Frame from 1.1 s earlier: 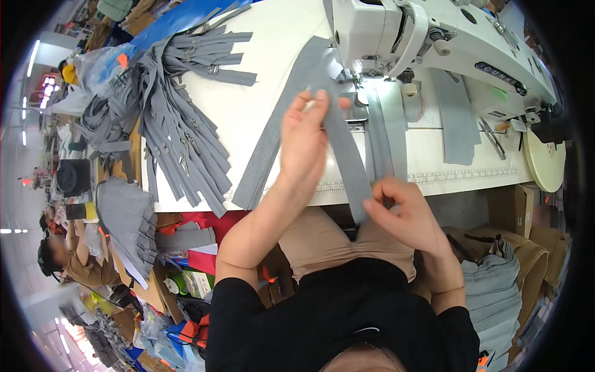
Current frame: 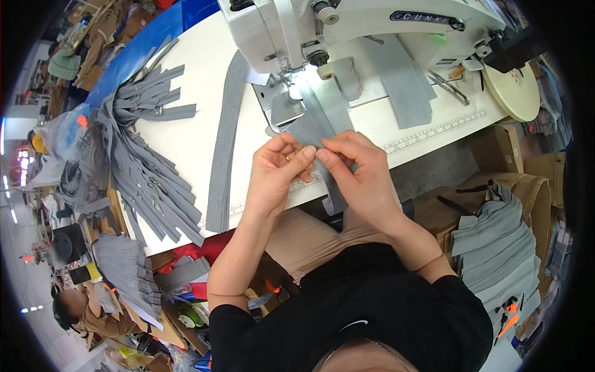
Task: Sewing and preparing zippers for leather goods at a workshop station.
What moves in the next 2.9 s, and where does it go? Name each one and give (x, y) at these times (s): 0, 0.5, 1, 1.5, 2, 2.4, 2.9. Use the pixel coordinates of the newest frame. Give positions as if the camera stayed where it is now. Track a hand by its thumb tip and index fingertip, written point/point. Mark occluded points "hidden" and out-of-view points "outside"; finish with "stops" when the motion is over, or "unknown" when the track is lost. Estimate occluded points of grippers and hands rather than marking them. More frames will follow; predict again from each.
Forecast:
grey fabric strip: (322, 166) (315, 156) (311, 151) (309, 155) (311, 152) stops
left hand: (308, 146)/(312, 141) (303, 134)/(307, 131) (280, 117)/(280, 109) (294, 134)/(295, 110) (300, 140)/(297, 112) (290, 123)/(289, 104) (285, 96)/(276, 97)
right hand: (322, 157)/(320, 147) (321, 162)/(323, 162) (305, 129)/(314, 127) (303, 125)/(313, 121) (310, 127)/(318, 122) (310, 114)/(317, 112) (307, 112)/(317, 110)

